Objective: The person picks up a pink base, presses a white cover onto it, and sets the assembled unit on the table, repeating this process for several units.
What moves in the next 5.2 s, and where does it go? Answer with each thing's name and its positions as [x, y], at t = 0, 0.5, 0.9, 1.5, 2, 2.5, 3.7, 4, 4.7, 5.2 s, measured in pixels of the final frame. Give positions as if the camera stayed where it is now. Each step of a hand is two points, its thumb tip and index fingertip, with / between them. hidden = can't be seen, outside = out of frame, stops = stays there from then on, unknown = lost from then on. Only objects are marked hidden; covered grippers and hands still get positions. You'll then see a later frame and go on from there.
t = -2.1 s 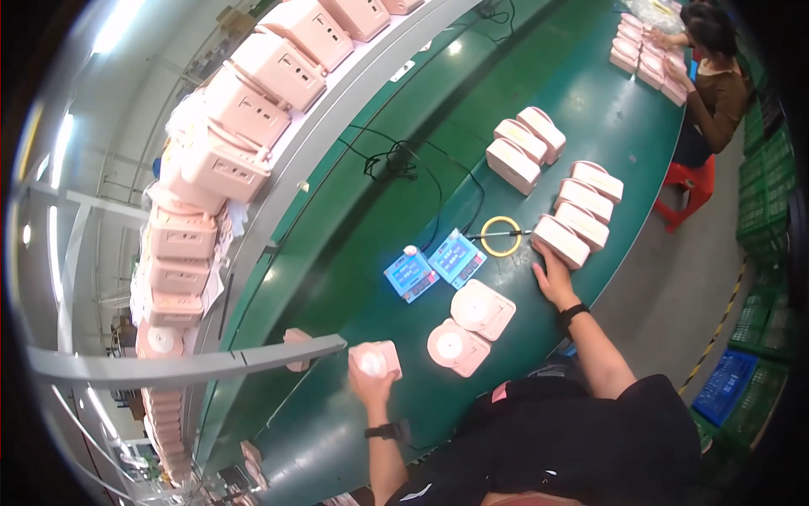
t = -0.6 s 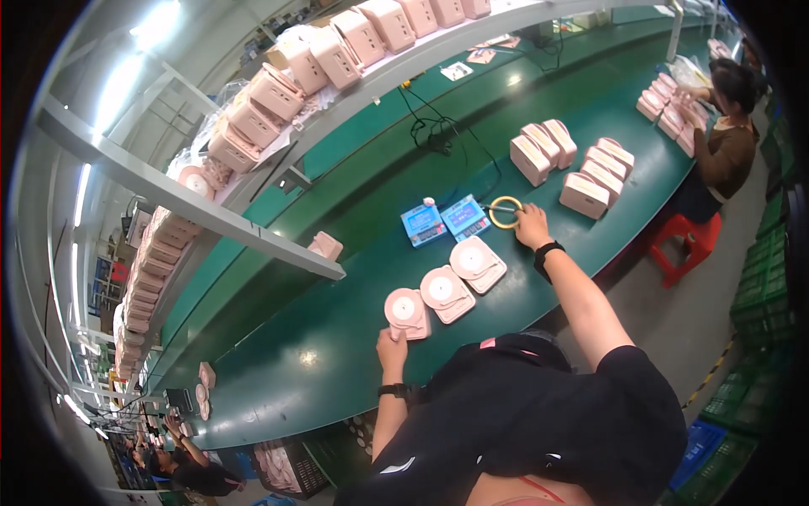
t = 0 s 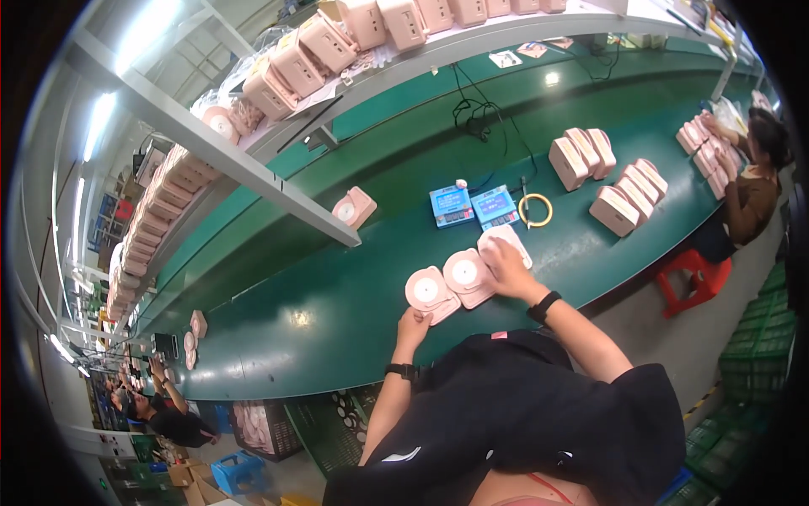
pink record-player-shaped speaker: [506, 248] [532, 255] stops
pink record-player-shaped speaker: [469, 277] [492, 273] stops
pink record-player-shaped speaker: [431, 295] [452, 285] stops
pink record-player-shaped speaker: [354, 209] [354, 209] [354, 209] [354, 209] [354, 209] [375, 159] [399, 326] [410, 320] [414, 294] [415, 294]
left hand: [431, 314]/[422, 318] [449, 303]/[439, 302] [451, 303]/[439, 304] [452, 305]/[444, 299] [412, 218]/[389, 198] [427, 202]/[409, 173] [413, 305]/[399, 298] [402, 335]/[398, 333] [403, 312]/[394, 303] [405, 312]/[395, 304]
right hand: [484, 281]/[482, 249] [490, 307]/[488, 265] [492, 305]/[490, 264] [500, 301]/[494, 265] [505, 305]/[497, 264] [507, 310]/[502, 268] [504, 299]/[500, 259] [489, 303]/[486, 264] [522, 269]/[538, 245] [537, 263]/[549, 243]

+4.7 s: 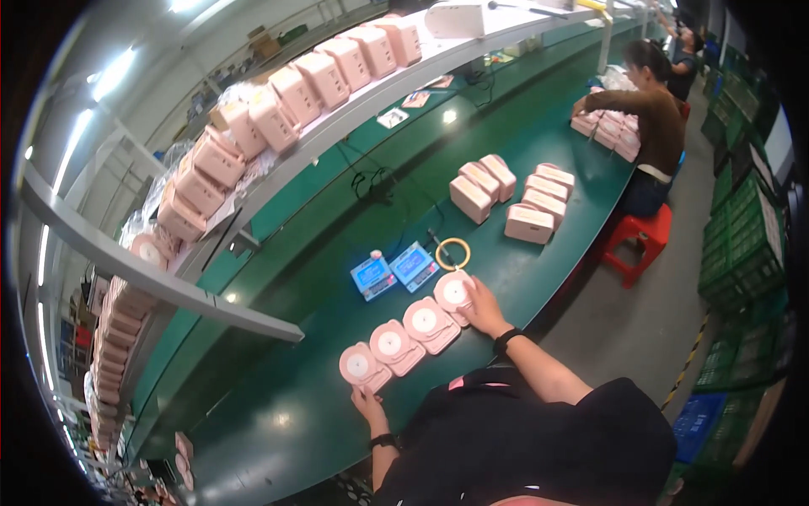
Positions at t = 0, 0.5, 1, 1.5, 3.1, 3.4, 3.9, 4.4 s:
left hand: [365, 387]/[355, 381] [367, 387]/[356, 382] [364, 387]/[353, 382] [363, 389]/[357, 387] [367, 387]/[357, 386] [356, 384]/[349, 388] [458, 359]/[446, 356] [454, 362]/[443, 359]
right hand: [459, 311]/[465, 283] [470, 300]/[476, 278] [478, 302]/[473, 283] [477, 307]/[475, 285] [465, 316]/[476, 279] stops

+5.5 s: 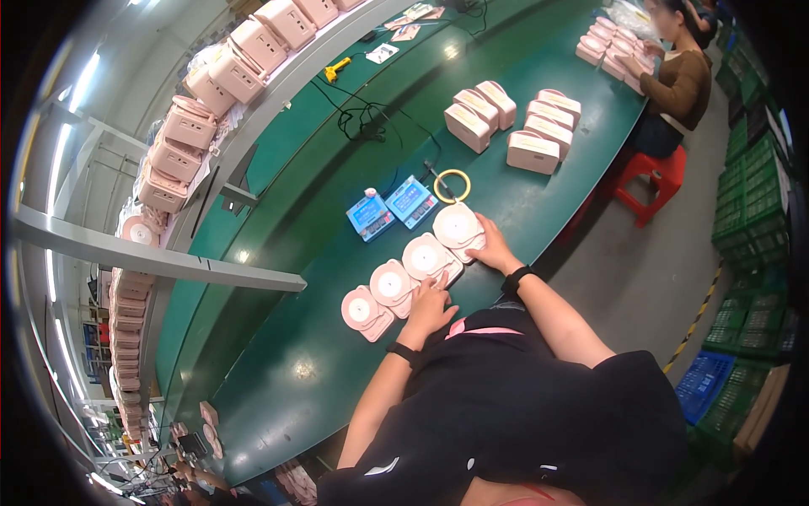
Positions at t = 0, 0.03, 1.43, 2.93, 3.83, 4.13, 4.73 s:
pink record-player-shaped speaker: hidden hidden [456, 234] [520, 172] stops
pink record-player-shaped speaker: [431, 261] [431, 261] [431, 261] [431, 261] [430, 259] [430, 263] [462, 245]
left hand: [453, 309]/[444, 306] [453, 308]/[444, 305] [457, 314]/[447, 302] [462, 304]/[449, 300] [458, 298]/[450, 297] [434, 309]/[428, 305] [431, 316]/[424, 307]

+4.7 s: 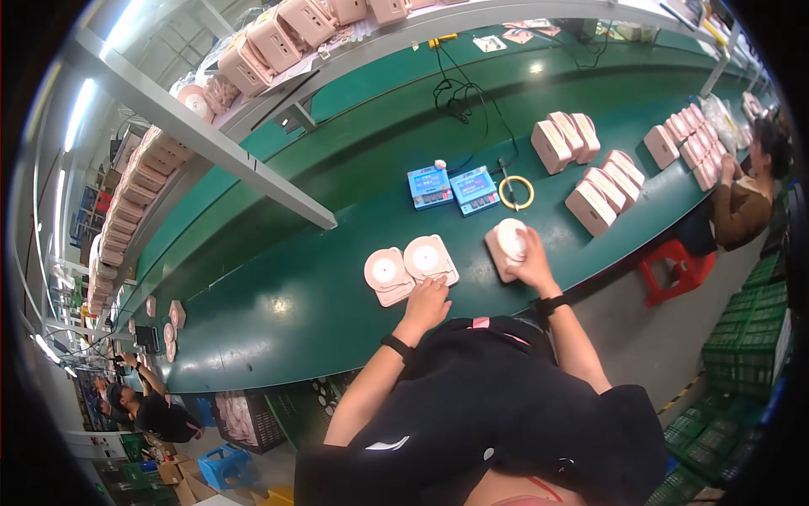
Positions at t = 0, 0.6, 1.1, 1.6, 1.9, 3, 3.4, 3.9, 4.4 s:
pink record-player-shaped speaker: [508, 249] [553, 237] [562, 218] [581, 212] [594, 203] stops
pink record-player-shaped speaker: [430, 261] [430, 261] [430, 261] [430, 261] [430, 261] [473, 265] [502, 266] stops
pink record-player-shaped speaker: [388, 276] [388, 276] [388, 276] [388, 276] [388, 276] [388, 276] [398, 272] [419, 271] [438, 268]
left hand: [449, 304]/[446, 293] [450, 312]/[445, 303] [448, 306]/[443, 299] [455, 297]/[452, 292] [455, 290]/[451, 285] [473, 285]/[456, 247] [412, 276]/[386, 251] [417, 278]/[387, 253] [431, 283]/[409, 263]
right hand: [508, 267]/[517, 231] [547, 254]/[561, 234] [569, 234]/[582, 217] [588, 216]/[600, 197] [602, 211]/[612, 189] [504, 277]/[513, 247] [508, 284]/[518, 246] [516, 285]/[521, 247] [517, 284]/[521, 247]

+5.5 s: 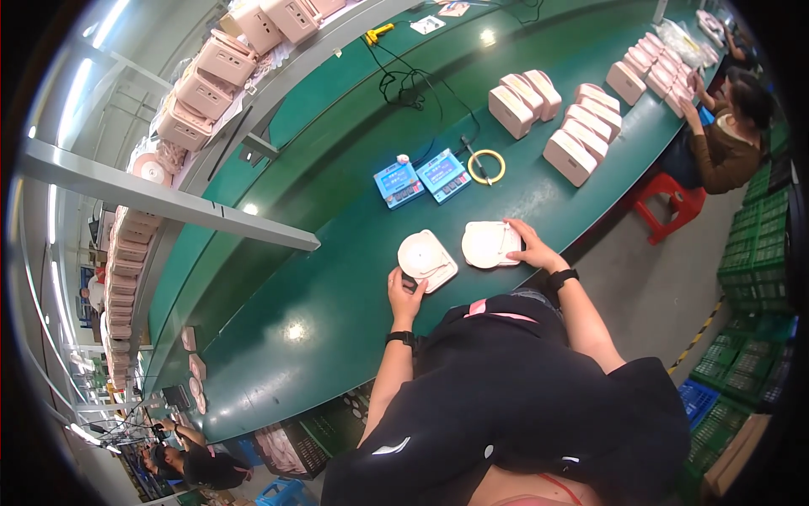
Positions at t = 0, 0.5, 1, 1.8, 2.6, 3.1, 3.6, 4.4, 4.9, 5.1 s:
pink record-player-shaped speaker: [569, 158] [569, 158] [569, 158] [569, 158] [569, 158] [569, 158] [569, 158] [596, 128] stops
pink record-player-shaped speaker: [490, 244] [493, 247] [492, 244] [489, 246] [487, 246] [515, 221] [549, 170] [566, 152] stops
pink record-player-shaped speaker: [590, 124] [590, 124] [590, 124] [590, 124] [590, 124] [590, 124] [590, 124] [598, 115] stops
right hand: [509, 258]/[505, 220] [516, 260]/[511, 222] [516, 254]/[511, 216] [515, 256]/[510, 218] [511, 273]/[509, 219] [525, 245]/[541, 208] [569, 170]/[566, 173] [590, 148]/[587, 154] [570, 203]/[573, 200] [550, 218]/[551, 213]

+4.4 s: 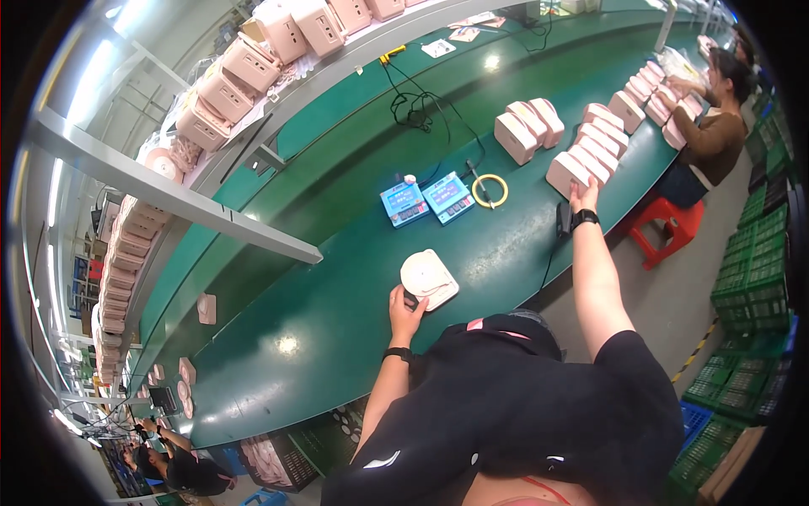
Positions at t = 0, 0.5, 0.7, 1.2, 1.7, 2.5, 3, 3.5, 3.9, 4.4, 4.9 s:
right hand: [592, 174]/[588, 180] [570, 227]/[573, 224] [550, 240]/[552, 236] [546, 246]/[547, 242] stops

